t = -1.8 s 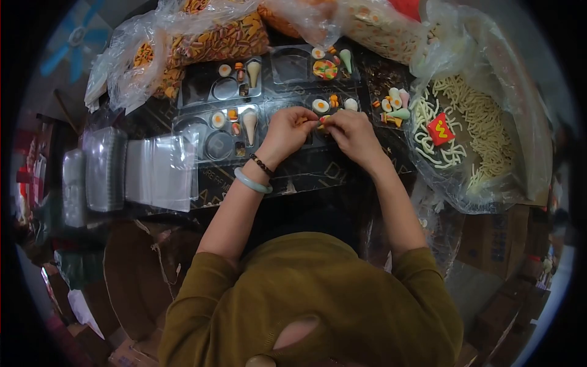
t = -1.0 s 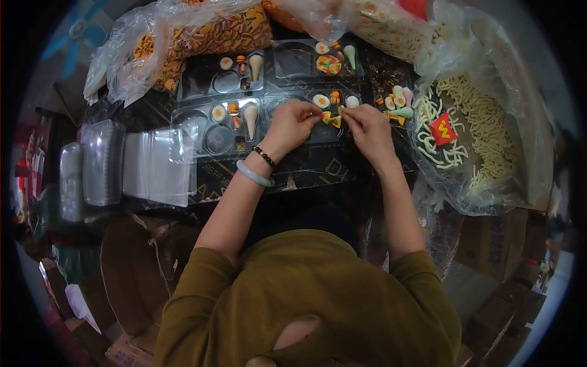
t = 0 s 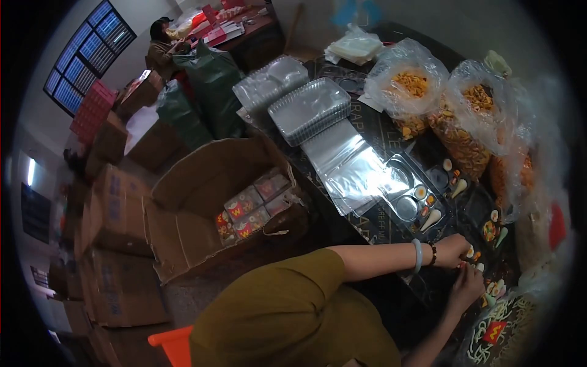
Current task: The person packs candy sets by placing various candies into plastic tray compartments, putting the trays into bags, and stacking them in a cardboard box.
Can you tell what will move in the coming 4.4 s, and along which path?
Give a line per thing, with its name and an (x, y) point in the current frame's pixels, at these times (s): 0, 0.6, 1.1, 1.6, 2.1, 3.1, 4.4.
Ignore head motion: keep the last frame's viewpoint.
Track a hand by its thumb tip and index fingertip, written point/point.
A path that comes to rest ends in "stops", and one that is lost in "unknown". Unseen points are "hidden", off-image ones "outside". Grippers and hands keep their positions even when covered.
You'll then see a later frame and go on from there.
bunch of pizza-slice gummies: hidden (466, 260) (464, 258) (459, 253) (461, 246) hidden hidden
left hand: (458, 262)/(458, 259) (475, 250)/(478, 252) (468, 263)/(469, 257) (461, 260)/(463, 252) (471, 243)/(470, 241) (455, 258)/(461, 261) (456, 256)/(464, 258)
right hand: (465, 267)/(468, 263) (470, 266)/(478, 259) (474, 268)/(473, 266) (470, 273)/(472, 272) (465, 274)/(470, 270) (466, 270)/(469, 267) (460, 282)/(470, 276)

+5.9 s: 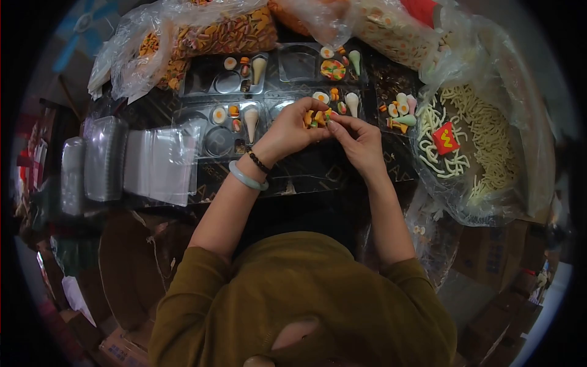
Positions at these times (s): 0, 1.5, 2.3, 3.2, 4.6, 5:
bunch of pizza-slice gummies: (316, 118) (308, 123) (298, 122) (312, 118) stops
left hand: (330, 130)/(328, 109) (321, 128)/(325, 110) (313, 123)/(312, 120) (320, 126)/(319, 114) (330, 120)/(328, 95) (324, 117)/(327, 114)

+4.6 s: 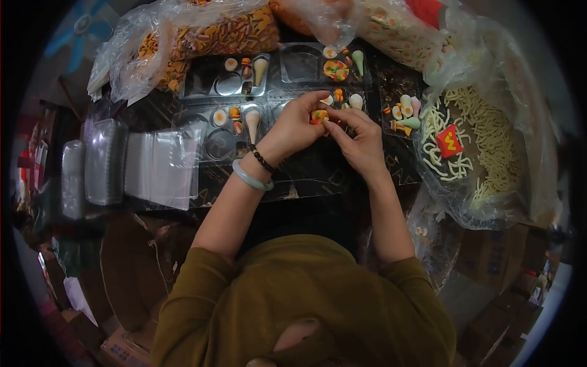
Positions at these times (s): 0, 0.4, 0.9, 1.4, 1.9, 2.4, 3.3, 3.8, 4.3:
bunch of pizza-slice gummies: (318, 117) (316, 117) (322, 122) (332, 123) (323, 124) (315, 125) (236, 116) (210, 113) (204, 82)
left hand: (333, 123)/(332, 98) (327, 121)/(331, 117) (336, 125)/(336, 123) (329, 132)/(335, 128) (324, 131)/(322, 125) (323, 129)/(321, 124) (227, 99)/(242, 93) (209, 112)/(217, 112) (197, 78)/(206, 74)
right hand: (331, 122)/(330, 112) (337, 120)/(336, 118) (353, 131)/(349, 122) (429, 242)/(431, 237) (342, 139)/(343, 133) (335, 146)/(336, 133) (334, 138)/(336, 121) (217, 114)/(215, 109) (212, 78)/(212, 76)

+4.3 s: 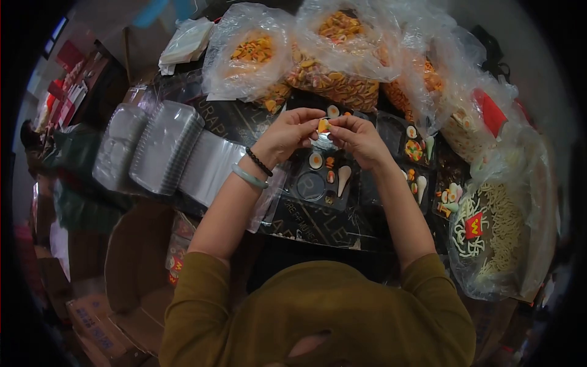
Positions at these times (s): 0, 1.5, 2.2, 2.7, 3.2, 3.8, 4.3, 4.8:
bunch of pizza-slice gummies: (322, 126) hidden (308, 122) (298, 120) (322, 126) (324, 130) (331, 129) (331, 129)
left hand: (318, 119)/(324, 118) (323, 122)/(317, 107) (319, 127)/(309, 100) (273, 89)/(299, 98) (319, 125)/(321, 120) (319, 131)/(318, 127) (341, 90)/(341, 79) (256, 44)/(249, 39)
right hand: (332, 127)/(329, 123) (338, 126)/(337, 120) (324, 127)/(323, 122) (325, 131)/(323, 123) (339, 128)/(337, 124) (331, 141)/(328, 139) (358, 146)/(357, 140) (395, 187)/(396, 179)

